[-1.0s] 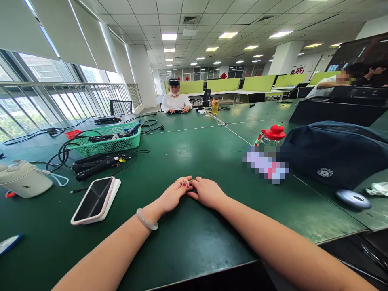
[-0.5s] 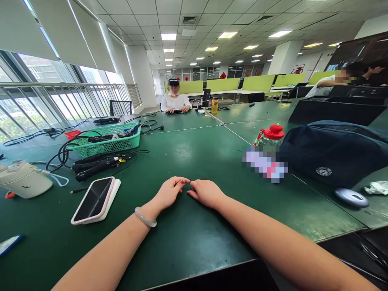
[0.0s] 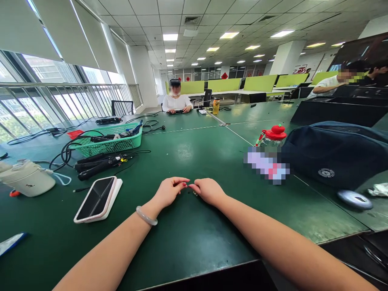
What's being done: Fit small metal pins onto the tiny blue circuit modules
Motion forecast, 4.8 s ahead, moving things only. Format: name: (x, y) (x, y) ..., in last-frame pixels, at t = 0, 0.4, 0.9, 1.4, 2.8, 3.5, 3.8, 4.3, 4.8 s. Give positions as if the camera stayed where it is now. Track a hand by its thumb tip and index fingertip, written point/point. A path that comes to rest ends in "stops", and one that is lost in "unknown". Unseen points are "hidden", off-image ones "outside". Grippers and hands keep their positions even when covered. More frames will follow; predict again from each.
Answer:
left hand: (186, 184)/(189, 181) (187, 187)/(190, 180) (189, 186)/(190, 176) (190, 188)/(191, 179) (190, 188)/(192, 178) (191, 187)/(193, 180) stops
right hand: (190, 185)/(198, 191) (196, 176)/(203, 184) (198, 170)/(203, 181) (197, 179)/(196, 179) (192, 182)/(193, 185) (191, 179)/(191, 184) stops

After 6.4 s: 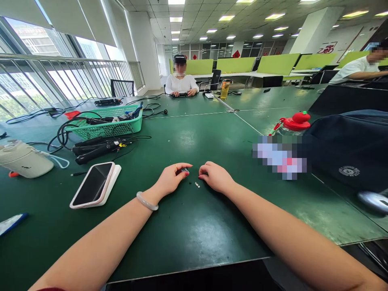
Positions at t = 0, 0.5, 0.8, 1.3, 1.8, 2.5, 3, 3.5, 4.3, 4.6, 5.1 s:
tiny blue circuit module: (185, 170) (186, 171) (189, 173) (188, 175) (186, 171) (187, 172) (195, 175) (192, 173) (183, 171) (183, 170) (186, 173)
left hand: (188, 173)/(191, 167) (189, 174)/(192, 169) (193, 179)/(194, 172) (194, 181)/(194, 173) (188, 175)/(189, 168) (188, 174)/(188, 169) (185, 174)/(185, 170) (190, 181)/(193, 166) (186, 174)/(188, 167) (187, 175)/(188, 166) (190, 178)/(190, 172)
right hand: (201, 176)/(201, 177) (200, 172)/(200, 175) (197, 171)/(196, 175) (193, 176)/(191, 177) (198, 183)/(197, 182) (203, 176)/(204, 177) (201, 175)/(200, 172) (195, 177)/(193, 171) (201, 171)/(200, 172) (197, 173)/(198, 174) (195, 173)/(194, 176)

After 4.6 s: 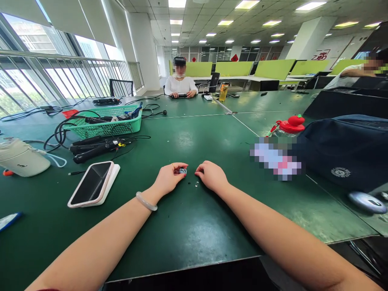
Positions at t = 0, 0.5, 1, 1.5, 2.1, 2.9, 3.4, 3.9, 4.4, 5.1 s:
left hand: (186, 175)/(188, 167) (189, 178)/(190, 172) (190, 177)/(191, 171) (186, 173)/(186, 164) (193, 180)/(195, 169) (187, 173)/(187, 165) (187, 174)/(188, 169) (193, 176)/(192, 170) (193, 176)/(192, 172) (189, 172)/(189, 167)
right hand: (196, 173)/(197, 175) (194, 173)/(193, 176) (196, 172)/(194, 172) (204, 178)/(204, 179) (193, 174)/(192, 176) (194, 178)/(192, 177) (192, 175)/(189, 176) (193, 172)/(191, 173) (195, 175)/(191, 176) (198, 174)/(192, 166)

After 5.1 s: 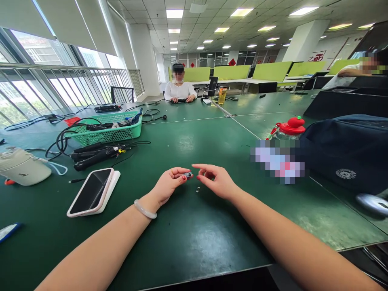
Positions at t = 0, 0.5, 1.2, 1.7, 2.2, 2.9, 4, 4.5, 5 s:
small metal pin: (197, 192) (197, 192) (197, 192) (196, 183) (195, 175) hidden hidden hidden hidden
left hand: (189, 178)/(189, 172) (193, 180)/(193, 175) (193, 180)/(193, 176) (195, 184)/(192, 177) (194, 186)/(192, 180) (194, 186)/(193, 179) (189, 181)/(190, 175) unknown
right hand: (199, 179)/(192, 171) (200, 188)/(199, 189) (198, 183)/(198, 186) (198, 183)/(198, 185) (202, 173)/(202, 176) (196, 180)/(196, 180) (188, 186)/(192, 182) (208, 171)/(208, 174) (205, 174)/(204, 177)

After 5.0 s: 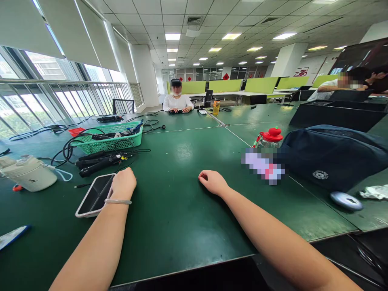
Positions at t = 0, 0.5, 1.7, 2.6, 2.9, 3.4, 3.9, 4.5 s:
tiny blue circuit module: hidden hidden hidden hidden (183, 188) (188, 182) (188, 182) (189, 185)
left hand: (133, 178)/(132, 176) (136, 170)/(135, 171) (187, 179)/(188, 184) (183, 176)/(186, 174) (187, 180)/(189, 177) (190, 187)/(192, 178) (188, 187)/(193, 179) (189, 190)/(192, 184)
right hand: (200, 178)/(200, 180) (200, 178)/(200, 180) (194, 189)/(193, 186) (192, 177)/(194, 179) (190, 181)/(191, 182) (191, 185)/(191, 182) (192, 186)/(191, 182) (193, 187)/(190, 176)

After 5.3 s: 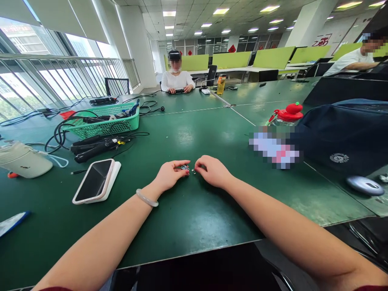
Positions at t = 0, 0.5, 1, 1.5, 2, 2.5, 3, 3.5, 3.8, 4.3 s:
left hand: (189, 172)/(190, 163) (193, 176)/(191, 169) (192, 175)/(191, 167) (184, 171)/(185, 165) (187, 173)/(188, 167) (190, 174)/(192, 168) (190, 175)/(192, 168) (183, 169)/(181, 164) (190, 172)/(188, 165) (193, 171)/(189, 166)
right hand: (197, 168)/(197, 171) (192, 171)/(191, 172) (193, 171)/(192, 171) (191, 175)/(190, 174) (195, 169)/(194, 171) (193, 168)/(191, 170) (192, 170)/(192, 171) (188, 178)/(187, 177) (191, 166)/(190, 167) (192, 165)/(192, 166)

